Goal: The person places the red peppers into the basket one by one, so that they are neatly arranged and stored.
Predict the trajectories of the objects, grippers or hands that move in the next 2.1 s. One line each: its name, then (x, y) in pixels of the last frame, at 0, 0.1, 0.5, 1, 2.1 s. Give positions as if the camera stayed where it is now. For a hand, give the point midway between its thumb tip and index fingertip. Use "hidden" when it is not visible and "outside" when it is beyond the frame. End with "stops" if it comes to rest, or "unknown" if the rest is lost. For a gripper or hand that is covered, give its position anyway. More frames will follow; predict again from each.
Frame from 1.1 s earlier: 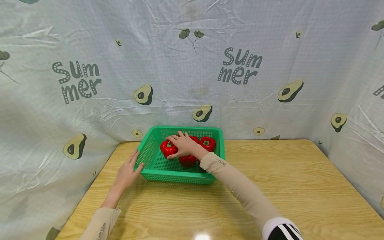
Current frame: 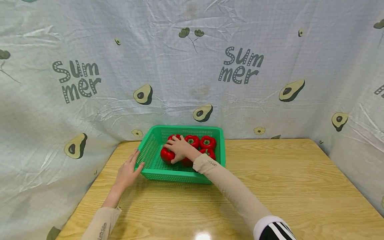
right hand: (164, 154) (164, 155) (164, 155) (164, 155) (189, 153)

